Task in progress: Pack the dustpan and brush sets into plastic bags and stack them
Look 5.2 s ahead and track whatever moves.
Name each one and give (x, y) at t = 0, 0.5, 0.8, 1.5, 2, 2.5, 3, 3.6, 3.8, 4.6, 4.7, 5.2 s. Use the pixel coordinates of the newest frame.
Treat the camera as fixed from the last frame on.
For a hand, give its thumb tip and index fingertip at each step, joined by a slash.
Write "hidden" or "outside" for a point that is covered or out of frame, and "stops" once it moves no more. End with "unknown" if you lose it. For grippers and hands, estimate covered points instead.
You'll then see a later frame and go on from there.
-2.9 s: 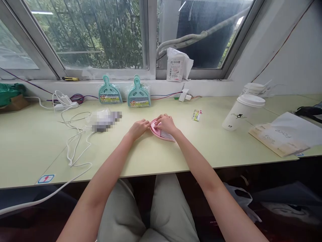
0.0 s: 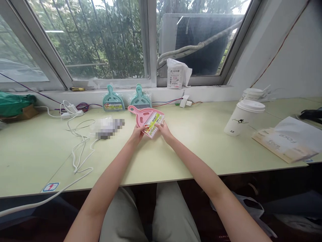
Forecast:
pink dustpan: (148, 120) (156, 119) (162, 117) (154, 125) (156, 126) (159, 125) (158, 124) (151, 125) (153, 116) (154, 112) (154, 114) (155, 116)
pink hand brush: (149, 122) (158, 121) (164, 118) (156, 126) (159, 127) (161, 125) (160, 125) (152, 126) (155, 117) (156, 114) (156, 115) (156, 118)
colorful label card: (153, 124) (162, 122) (167, 119) (161, 125) (163, 126) (166, 124) (164, 123) (155, 126) (157, 119) (158, 115) (158, 117) (159, 119)
clear plastic bag: (105, 126) (101, 126) (130, 123) (131, 122) (135, 121) (134, 121) (132, 122) (137, 119) (137, 110) (140, 108) (140, 110) (150, 116)
left hand: (150, 127)/(148, 119) (119, 125)/(119, 122) (144, 131)/(146, 125) (136, 128)/(136, 126) (132, 126)/(133, 123) (135, 128)/(134, 130) (131, 125)/(131, 125) (141, 121)/(141, 120) (143, 118)/(128, 110) (148, 119)/(150, 117) (148, 119)/(149, 115) (155, 123)/(160, 123)

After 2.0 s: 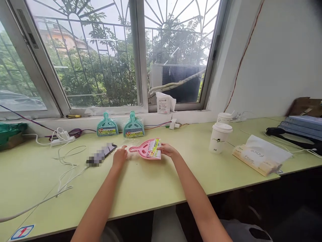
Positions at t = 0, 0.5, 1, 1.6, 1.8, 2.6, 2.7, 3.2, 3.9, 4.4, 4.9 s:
pink dustpan: (148, 149) (151, 148) (151, 147) (143, 148) (145, 140) (146, 136) (146, 137) (147, 139) (147, 136) (147, 138) (141, 147)
pink hand brush: (151, 149) (153, 148) (153, 147) (145, 149) (147, 141) (148, 137) (148, 139) (149, 141) (148, 138) (148, 140) (143, 148)
colorful label card: (154, 149) (157, 146) (156, 146) (148, 149) (150, 142) (152, 138) (151, 141) (152, 142) (150, 140) (151, 143) (144, 149)
clear plastic bag: (129, 145) (127, 145) (126, 146) (131, 143) (130, 136) (134, 134) (133, 135) (142, 140) (144, 137) (145, 140) (141, 150)
left hand: (126, 151)/(127, 147) (128, 152)/(128, 155) (125, 149)/(124, 149) (134, 145)/(135, 144) (137, 142)/(123, 136) (141, 143)/(143, 141) (141, 143)/(141, 139) (147, 147)/(152, 146) (141, 143)/(143, 139) (144, 147)/(145, 143) (136, 150)/(138, 147)
right hand: (157, 149)/(156, 145) (160, 148)/(159, 144) (158, 147)/(158, 143) (149, 150)/(149, 147) (152, 145)/(153, 142) (152, 142)/(154, 139) (153, 142)/(154, 139) (153, 144)/(154, 141) (151, 143)/(153, 140) (150, 144)/(153, 141) (153, 146)/(155, 149)

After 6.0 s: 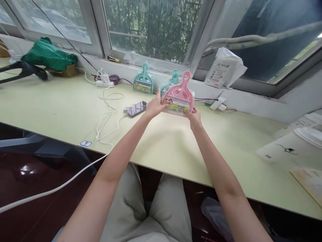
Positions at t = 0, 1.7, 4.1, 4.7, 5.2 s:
pink dustpan: (179, 98) (141, 82) stops
pink hand brush: (179, 100) (141, 84) stops
colorful label card: (178, 106) (141, 88) stops
clear plastic bag: (179, 99) (141, 83) stops
left hand: (166, 99)/(161, 93) (135, 87)/(129, 79) (164, 113)/(166, 112) (161, 114)/(166, 113) (163, 114)/(167, 114)
right hand: (183, 109)/(188, 106) (146, 90)/(152, 81) unknown

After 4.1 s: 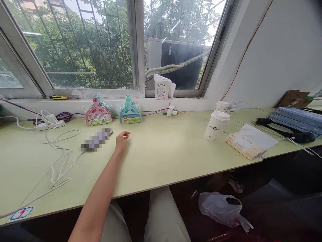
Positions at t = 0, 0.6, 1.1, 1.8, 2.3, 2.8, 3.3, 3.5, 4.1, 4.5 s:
teal dustpan: (130, 112) (130, 112) (130, 112) (130, 112) (130, 112) (134, 127) (136, 131) (139, 131) (141, 133) (152, 128)
teal hand brush: (130, 115) (130, 115) (130, 115) (130, 115) (130, 115) (135, 129) (137, 132) (140, 133) (143, 134) (154, 130)
colorful label card: (131, 120) (131, 120) (131, 120) (131, 120) (131, 120) (137, 133) (140, 134) (143, 136) (147, 136) (156, 131)
clear plastic bag: (130, 114) (130, 114) (130, 114) (130, 114) (130, 114) (134, 128) (136, 132) (139, 132) (135, 129) (88, 125)
left hand: (127, 136)/(130, 134) (125, 138)/(130, 135) (127, 137)/(132, 136) (123, 136)/(127, 134) (121, 135)/(125, 133) (119, 127)/(125, 127) (128, 133)/(128, 130) (130, 133)/(131, 130) (122, 130)/(126, 130) (89, 133)/(74, 132)

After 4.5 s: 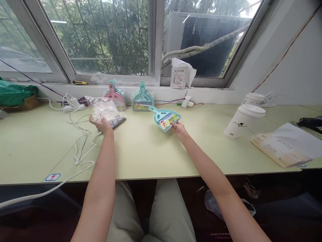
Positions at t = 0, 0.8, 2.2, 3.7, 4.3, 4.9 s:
teal dustpan: (166, 118) (147, 121) (146, 130) (166, 137) (152, 125) (146, 123)
teal hand brush: (167, 120) (148, 123) (172, 133) (168, 139) (153, 128) (148, 125)
colorful label card: (169, 122) (178, 118) (192, 121) (192, 121) (186, 119) (170, 126)
clear plastic bag: (104, 110) (103, 120) stops
left hand: (105, 117)/(93, 115) (136, 118)/(139, 119) (136, 122)/(135, 125) (153, 128)/(155, 124) (146, 123)/(145, 119) (141, 121)/(140, 119)
right hand: (171, 122)/(172, 120) (178, 120)/(172, 123) (173, 125)/(176, 127) (160, 130)/(161, 130) (187, 125)/(183, 123) (170, 127)/(168, 124)

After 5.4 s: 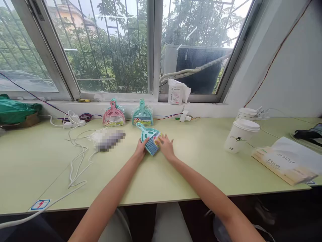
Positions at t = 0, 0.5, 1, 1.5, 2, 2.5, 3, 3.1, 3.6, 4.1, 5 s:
teal dustpan: (150, 140) (153, 137) (160, 134) (162, 134) (165, 134) (160, 140) (160, 135) (160, 135) (158, 137) (160, 133) (158, 131)
teal hand brush: (151, 143) (155, 139) (161, 136) (163, 136) (166, 136) (161, 141) (161, 137) (161, 137) (160, 139) (161, 135) (160, 134)
colorful label card: (158, 140) (157, 139) (162, 135) (164, 135) (169, 134) (164, 139) (163, 136) (163, 136) (161, 137) (163, 135) (162, 135)
clear plastic bag: (102, 137) (102, 137) (101, 137) (115, 119) (136, 134) (133, 132) (141, 123) (141, 122) (140, 128) (143, 123) (148, 124)
left hand: (150, 137)/(147, 136) (153, 142)/(149, 135) (123, 131)/(122, 128) (120, 127)/(123, 127) (141, 144)/(145, 143) (136, 139)/(142, 138) (146, 137)/(146, 129) (144, 134)/(133, 124) (148, 136)/(146, 128) (147, 134)/(134, 124) (151, 135)/(153, 131)
right hand: (157, 139)/(158, 136) (159, 140)/(162, 136) (164, 137)/(167, 135) (166, 137)/(169, 135) (170, 136)/(172, 133) (166, 141)/(167, 138) (164, 139)/(165, 137) (164, 138)/(166, 136) (162, 139)/(164, 137) (163, 138)/(166, 136) (163, 137)/(166, 133)

